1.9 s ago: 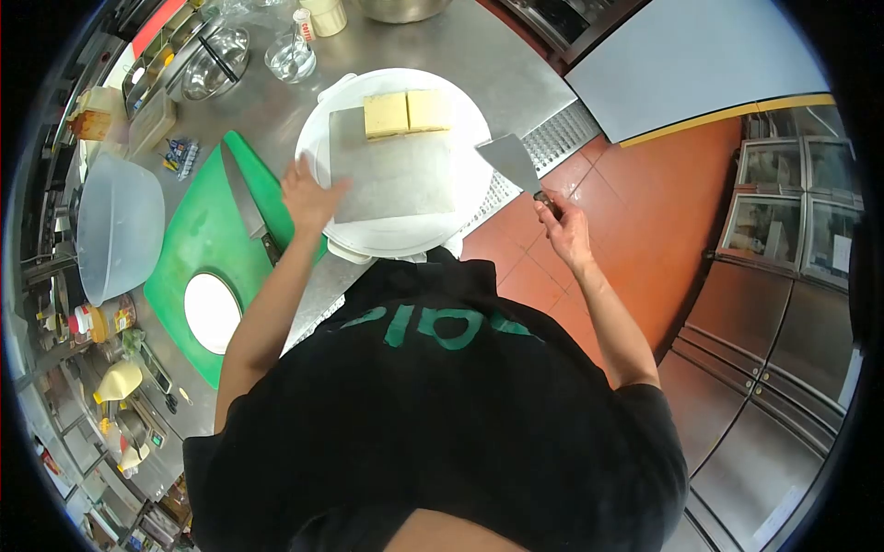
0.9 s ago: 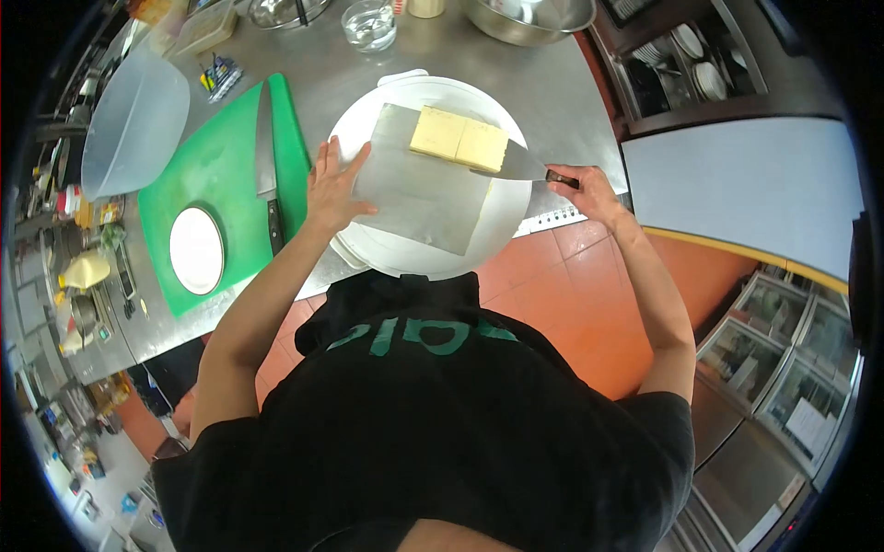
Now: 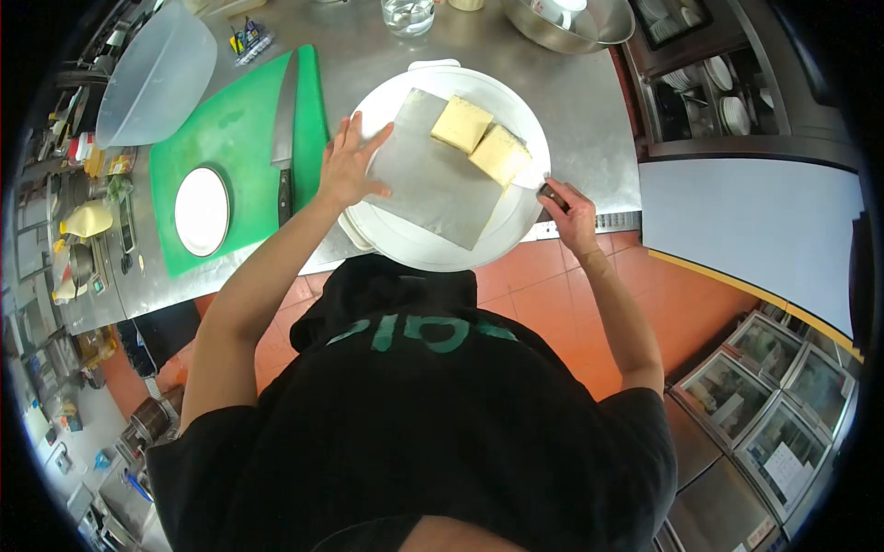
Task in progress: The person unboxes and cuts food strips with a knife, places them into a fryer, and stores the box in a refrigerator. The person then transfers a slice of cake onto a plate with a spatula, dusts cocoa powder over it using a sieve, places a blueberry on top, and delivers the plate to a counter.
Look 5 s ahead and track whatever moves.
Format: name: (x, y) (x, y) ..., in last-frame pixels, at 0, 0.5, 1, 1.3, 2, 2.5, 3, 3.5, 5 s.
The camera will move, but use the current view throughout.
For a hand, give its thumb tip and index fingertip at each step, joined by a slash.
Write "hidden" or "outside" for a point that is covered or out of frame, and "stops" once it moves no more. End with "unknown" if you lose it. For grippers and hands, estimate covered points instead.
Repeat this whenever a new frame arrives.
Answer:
square cake slice: (500, 155) (321, 173) (166, 239) (174, 229) (171, 227) (186, 214) (191, 208) (199, 206) (199, 206)
metal spatula with wooden handle: (535, 184) (455, 174) (235, 222) (237, 218) (218, 231) (217, 233) (216, 233) (205, 239) (272, 98)
chef's knife with black handle: (285, 138) (285, 138) (285, 138) (285, 138) (294, 139) (232, 247) (241, 209) (249, 197) (295, 149)
left hand: (380, 195)/(393, 127) (352, 224)/(334, 191) (228, 316)/(234, 307) (227, 319)/(233, 310) (205, 269)/(222, 266) (211, 274)/(219, 268) (210, 275)/(219, 269) (196, 284)/(208, 280) (249, 163)/(255, 159)
right hand: (543, 200)/(546, 181) (432, 220)/(440, 190) (220, 260)/(223, 243) (221, 258)/(226, 238) (283, 189)/(302, 170) (249, 274)/(232, 248) (247, 237)/(251, 214) (251, 221)/(255, 200) (268, 214)/(270, 176)

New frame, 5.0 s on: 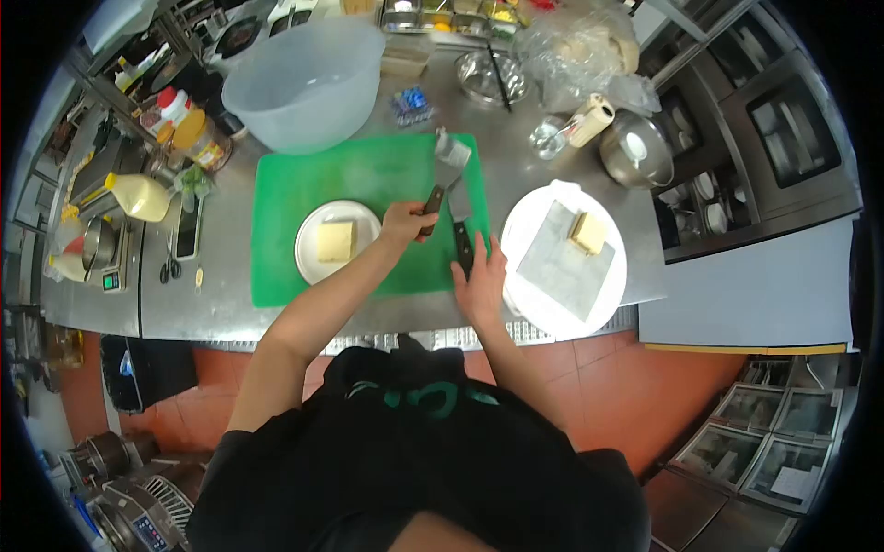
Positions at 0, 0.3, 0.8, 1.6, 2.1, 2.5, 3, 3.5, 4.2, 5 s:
white round cake carrier base: (564, 259) (564, 259) (564, 259) (564, 259) (564, 259) (564, 259) (564, 259) (509, 308) (508, 300) (511, 299)
translucent plastic dome lid: (304, 86) (304, 86) (292, 83) (608, 250) (589, 249) (589, 251) (586, 261) (578, 276) stops
left hand: (436, 216)/(432, 215) (425, 212)/(409, 192) (316, 266)/(303, 246) (568, 171)/(573, 190) (539, 189)/(520, 206) (537, 193)/(524, 204) (503, 312)/(499, 313) (508, 297)/(499, 290) (508, 298)/(501, 293) (511, 298)/(506, 296)
right hand: (459, 266)/(483, 233) (496, 255)/(515, 226) (286, 97)/(285, 92) (655, 287)/(652, 276) (639, 286)/(632, 282) (674, 278)/(669, 275) (624, 247)/(630, 208) (621, 248)/(627, 208) (626, 241)/(641, 214) (625, 242)/(638, 211)

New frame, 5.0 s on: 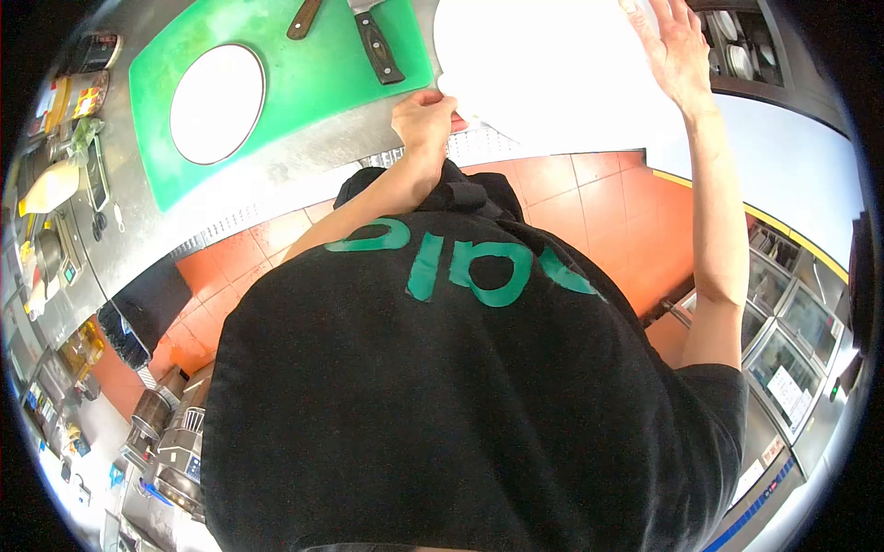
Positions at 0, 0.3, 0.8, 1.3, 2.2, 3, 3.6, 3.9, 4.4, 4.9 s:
white round cake carrier base: (467, 103) (466, 103) hidden hidden (613, 107) hidden hidden hidden hidden hidden
translucent plastic dome lid: (552, 66) (550, 67) (579, 71) (607, 59) (590, 62) (601, 95) hidden hidden hidden hidden
stainless steel refrigerator door: hidden hidden hidden hidden hidden hidden hidden (316, 168) (306, 273) (263, 284)
left hand: (452, 99)/(447, 97) (458, 98)/(454, 97) (451, 84)/(442, 81) (625, 76)/(667, 29) (612, 7)/outside (632, 33)/outside (366, 162)/(364, 165) (404, 153)/(382, 145) (354, 314)/(358, 309) (276, 364)/(263, 379)
right hand: (625, 10)/outside (627, 12)/outside (655, 25)/(685, 3) (617, 151)/(592, 144) (615, 116)/(606, 104) (653, 129)/(618, 110) unknown

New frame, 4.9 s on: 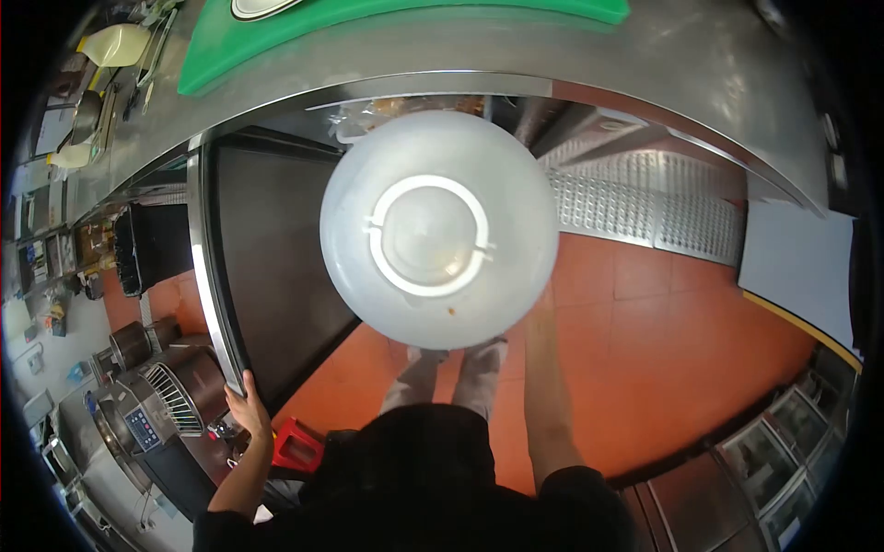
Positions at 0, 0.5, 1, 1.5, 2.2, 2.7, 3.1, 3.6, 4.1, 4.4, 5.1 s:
small white plate with dark rim: (265, 7) (265, 7) (265, 7) (265, 7) (265, 7) (265, 7) (265, 7) outside outside outside outside
stainless steel refrigerator door: (269, 262) (269, 252) (282, 256) (349, 123) hidden hidden hidden hidden hidden hidden hidden
left hand: (246, 374)/(227, 383) (246, 376)/(228, 383) (344, 408)/(321, 386) (325, 320)/(315, 331) (247, 176)/(249, 178) (228, 214)/(232, 222) (180, 117)/(194, 122) (243, 25)/(259, 32) (266, 38)/(267, 31) (292, 24)/(285, 24) (649, 2)/outside

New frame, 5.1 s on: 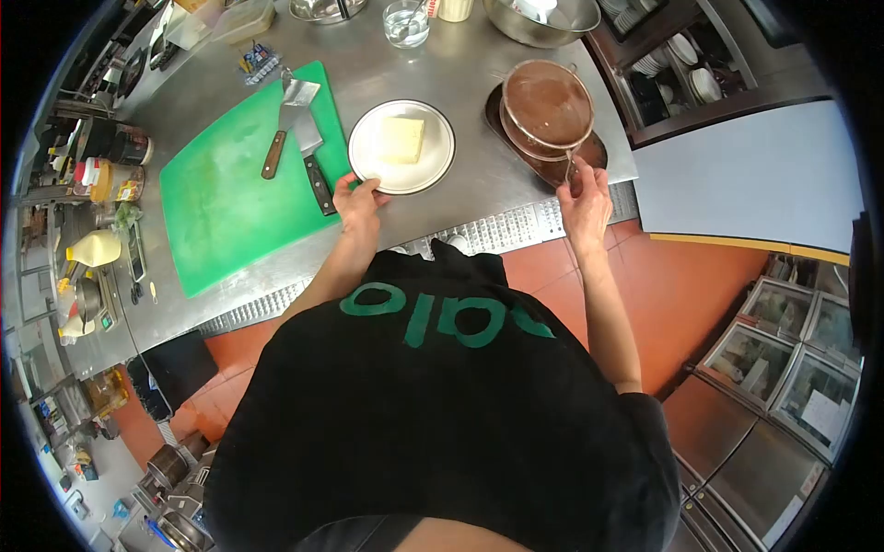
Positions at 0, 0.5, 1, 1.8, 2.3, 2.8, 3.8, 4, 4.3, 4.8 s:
metal mesh sieve: (547, 105) (418, 109) (406, 129) (421, 150) (392, 147) (395, 118) (410, 145) (405, 151) (437, 132) (469, 109)
left hand: (377, 177)/(360, 172) (320, 168)/(326, 167) (293, 157)/(316, 148) (302, 168)/(329, 160) (281, 174)/(307, 167) (284, 149)/(310, 142) (285, 164)/(311, 154) unknown
right hand: (564, 187)/(573, 160) (477, 192)/(470, 151) (472, 203)/(461, 164) (471, 231)/(467, 192) (449, 227)/(441, 187) (451, 193)/(442, 154) (457, 229)/(452, 191) (453, 233)/(448, 195) (480, 219)/(479, 179) (507, 202)/(508, 162)

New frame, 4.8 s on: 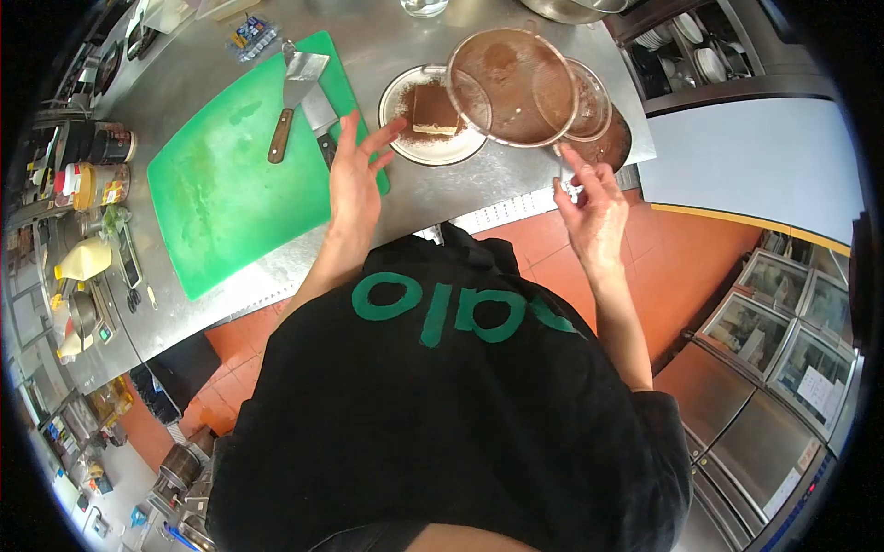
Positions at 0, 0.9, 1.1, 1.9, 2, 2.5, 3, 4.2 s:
metal mesh sieve: (511, 87) (569, 94) (571, 93) (557, 90) stops
clear plastic blueberry box: (251, 37) (251, 37) (251, 37) (235, 47) (214, 61) (154, 194) (170, 244) (212, 255)
small metal tongs: (258, 47) (258, 47) (258, 47) (217, 51) (212, 52) (143, 175) (155, 161) (136, 220)
left hand: (345, 117)/(360, 115) (428, 185)/(438, 187) (410, 200)/(425, 215) (176, 253)/(185, 240) (160, 223)/(177, 207) (130, 203)/(128, 181) (122, 255)/(141, 214) (160, 242)/(172, 229)
right hand: (559, 189)/(564, 150) (588, 161)/(601, 134) (591, 143)/(613, 120) (221, 71)/(231, 20) (204, 85)/(203, 34) (134, 205)/(115, 182) (135, 205)/(132, 183) (114, 259)/(114, 241)

